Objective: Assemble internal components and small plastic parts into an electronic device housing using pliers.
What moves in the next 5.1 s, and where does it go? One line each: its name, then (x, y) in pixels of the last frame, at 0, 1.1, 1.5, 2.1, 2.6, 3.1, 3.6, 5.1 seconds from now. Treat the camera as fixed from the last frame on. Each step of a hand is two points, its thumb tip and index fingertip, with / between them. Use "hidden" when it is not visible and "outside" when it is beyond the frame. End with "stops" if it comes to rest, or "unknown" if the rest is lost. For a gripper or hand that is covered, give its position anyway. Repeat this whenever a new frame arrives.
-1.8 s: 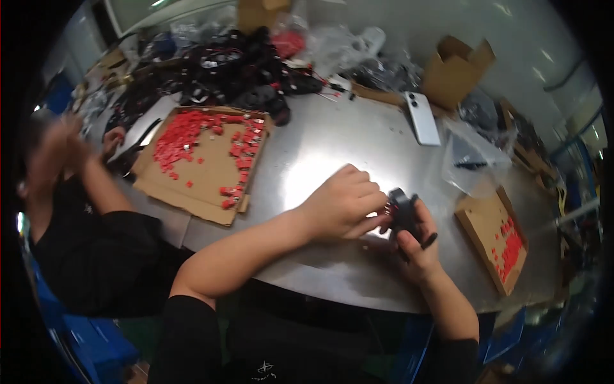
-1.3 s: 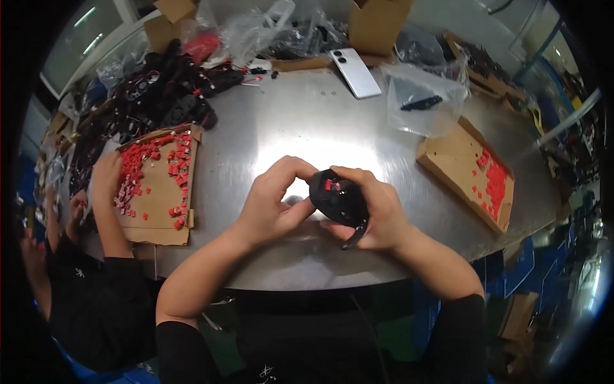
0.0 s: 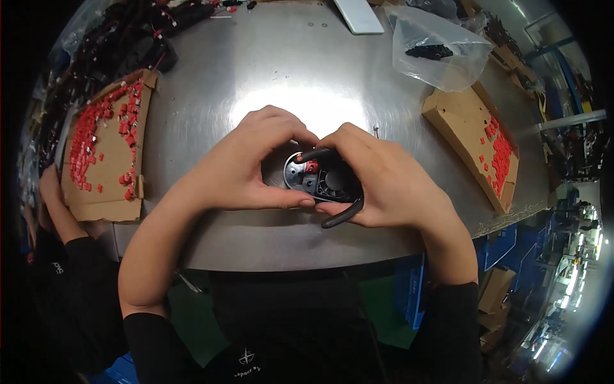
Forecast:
black plastic housing with fan and red switch: (319, 179) (330, 166) (333, 162) (322, 180) (327, 177) (325, 181) (331, 179) (328, 174)
black-handled cutting pliers: (341, 190) (370, 180) (375, 154) (365, 180) (364, 178) (361, 190) (401, 159) (313, 169)
left hand: (304, 197)/(312, 144) (302, 190)/(310, 133) (301, 165)/(314, 117) (294, 200)/(299, 162) (298, 195)/(306, 157) (309, 205)/(311, 157) (311, 203)/(320, 158) (319, 194)/(319, 160)
right hand: (325, 204)/(324, 149) (335, 199)/(331, 130) (336, 195)/(344, 124) (332, 207)/(329, 143) (331, 202)/(328, 142) (332, 209)/(328, 147) (508, 183)/(455, 146) (315, 284)/(336, 126)

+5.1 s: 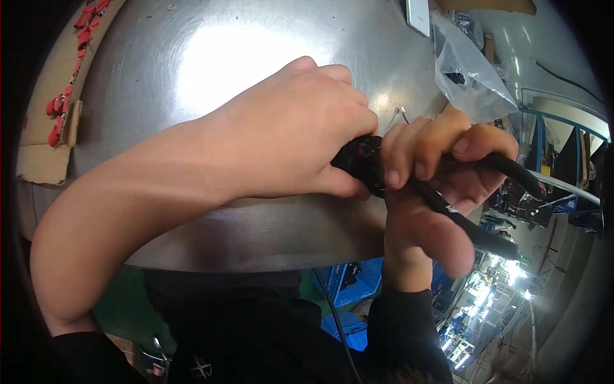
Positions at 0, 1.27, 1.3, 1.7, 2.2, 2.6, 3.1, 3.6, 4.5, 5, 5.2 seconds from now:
black plastic housing with fan and red switch: (359, 161) (370, 177) (370, 178) (366, 177) (367, 178) (370, 178) (373, 169) (370, 174) (376, 175) (372, 177) (384, 178)
black-handled cutting pliers: (441, 184) (446, 180) (445, 184) (453, 187) (476, 153) (502, 161) (444, 164) (443, 173) (452, 185) (491, 166) (505, 163)
left hand: (339, 179)/(352, 141) (338, 197)/(349, 161) (337, 197)/(349, 162) (340, 194)/(349, 158) (338, 195)/(352, 155) (342, 201)/(339, 161) (348, 193)/(345, 157) (346, 197)/(342, 160) (358, 186)/(335, 154) (350, 194)/(330, 161) (354, 192)/(338, 161)
right hand: (447, 314)/(464, 145) (472, 304)/(495, 126) (466, 308)/(487, 142) (513, 282)/(435, 169) (551, 187)/(449, 179) (533, 209)/(458, 179) (527, 244)/(471, 133) (523, 234)/(464, 161) (498, 232)/(463, 178) (483, 186)/(457, 179) (502, 183)/(463, 183)

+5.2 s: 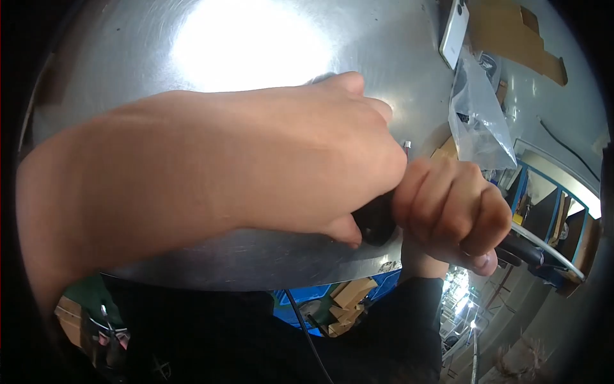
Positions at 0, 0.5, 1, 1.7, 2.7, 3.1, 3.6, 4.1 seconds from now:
black plastic housing with fan and red switch: (375, 216) (373, 235) hidden hidden (355, 188) stops
black-handled cutting pliers: (508, 247) (502, 276) (484, 300) (463, 329) (444, 242) (434, 224) (433, 207) (434, 214)
left hand: (338, 223)/(328, 185) (338, 225)/(322, 207) (340, 225)/(324, 215) (335, 223)/(322, 217) (346, 222)/(321, 159) (341, 222)/(329, 164) (338, 221)/(336, 167) (334, 220)/(339, 162)
right hand: (500, 267)/(460, 249) (483, 264)/(454, 254) (437, 300)/(446, 262) (411, 330)/(421, 307) (472, 311)/(486, 206) (480, 304)/(483, 201) (491, 246)/(480, 175) (495, 258)/(485, 188)

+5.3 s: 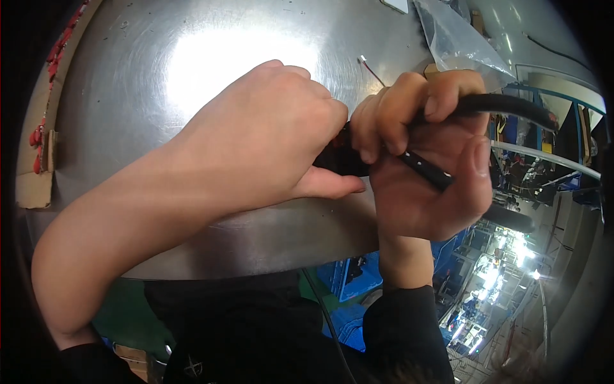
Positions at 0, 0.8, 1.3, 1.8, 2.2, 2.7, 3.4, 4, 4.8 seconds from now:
black plastic housing with fan and red switch: (339, 154) (342, 150) (356, 157) (368, 152) (366, 159) (361, 155) (360, 153) (357, 150) (350, 147)
black-handled cutting pliers: (427, 146) (423, 160) (418, 189) (435, 163) (424, 163) (421, 123) (416, 133) (417, 160) (427, 137)
left hand: (325, 183)/(316, 143) (320, 171)/(317, 128) (328, 177)/(314, 131) (335, 184)/(322, 136) (335, 184)/(325, 136) (334, 178)/(327, 136) (328, 180)/(315, 141) (344, 172)/(315, 130) (324, 180)/(319, 127)
right hand: (499, 153)/(430, 101) (487, 167)/(438, 135) (451, 212)/(430, 182) (492, 220)/(475, 136) (484, 229)/(462, 138) (496, 129)/(440, 84) (504, 134)/(446, 98) (472, 154)/(441, 141) (512, 149)/(461, 95)

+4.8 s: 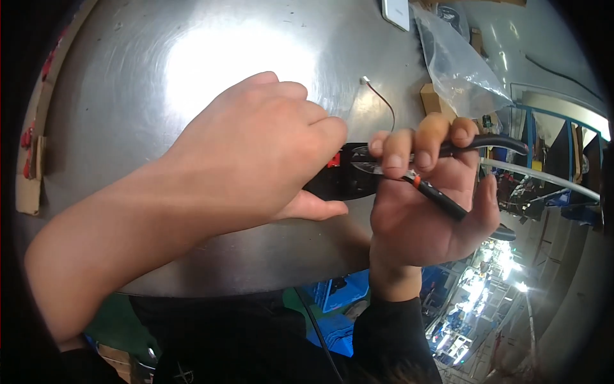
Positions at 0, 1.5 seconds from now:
black plastic housing with fan and red switch: (341, 173) (338, 151)
black-handled cutting pliers: (422, 170) (453, 155)
left hand: (313, 204)/(311, 151) (320, 180)/(310, 124)
right hand: (507, 186)/(461, 129) (514, 183)/(488, 99)

